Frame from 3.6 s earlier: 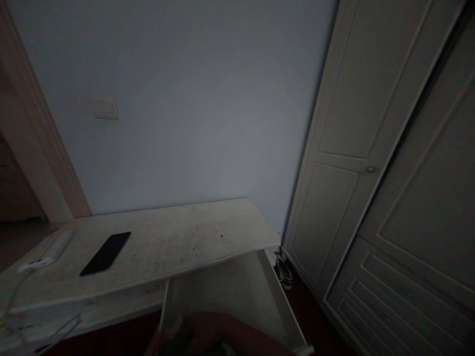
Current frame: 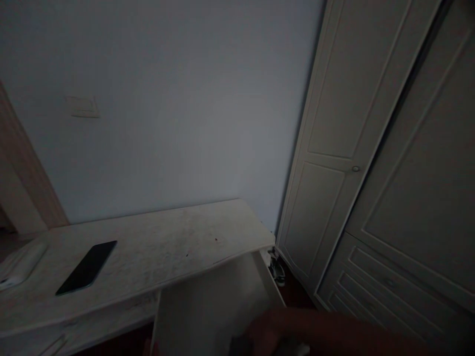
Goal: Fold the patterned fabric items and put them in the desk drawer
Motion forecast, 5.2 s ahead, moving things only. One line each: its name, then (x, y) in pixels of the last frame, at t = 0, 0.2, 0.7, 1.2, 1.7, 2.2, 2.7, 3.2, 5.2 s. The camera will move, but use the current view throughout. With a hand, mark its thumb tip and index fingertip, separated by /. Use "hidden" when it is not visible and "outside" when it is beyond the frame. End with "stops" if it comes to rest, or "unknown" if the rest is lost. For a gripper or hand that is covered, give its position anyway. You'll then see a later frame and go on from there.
gray patterned cloth: hidden hidden outside outside (260, 352) outside (248, 328) (221, 313) (255, 285)
white desk drawer: (217, 311) (217, 311) (216, 314) (215, 315) (211, 316) (213, 320) (207, 323) (213, 324) (206, 324)

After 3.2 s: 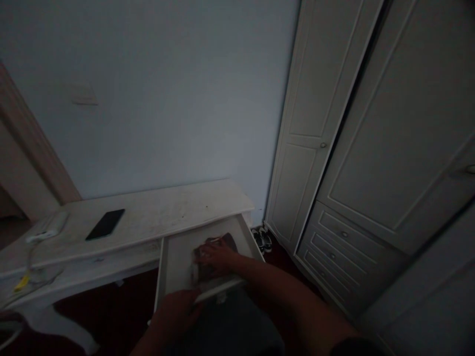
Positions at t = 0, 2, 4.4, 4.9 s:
gray patterned cloth: (213, 259) (241, 242) (153, 272) (162, 272)
left hand: (201, 303)/(202, 297) (236, 228)/(236, 223) (167, 249)/(162, 260) unknown
right hand: (206, 277)/(195, 261) (227, 294)/(234, 294) (218, 299)/(227, 284) (216, 280)/(227, 271)

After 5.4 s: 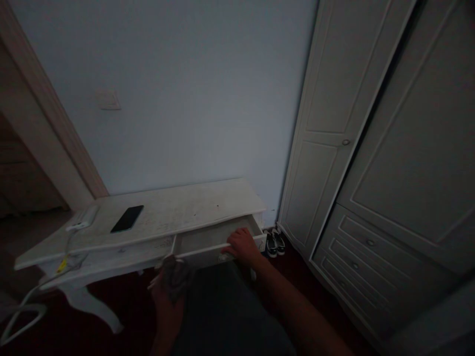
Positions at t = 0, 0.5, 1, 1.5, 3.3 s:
gray patterned cloth: (184, 267) (191, 268) (200, 253) (234, 256) (197, 278)
white desk drawer: (214, 245) (214, 247) (216, 243) (212, 246) (223, 254)
right hand: (221, 250)/(229, 247) (249, 243)/(250, 240) (247, 245)/(247, 242) (260, 241)/(256, 238) (252, 277)/(249, 271)

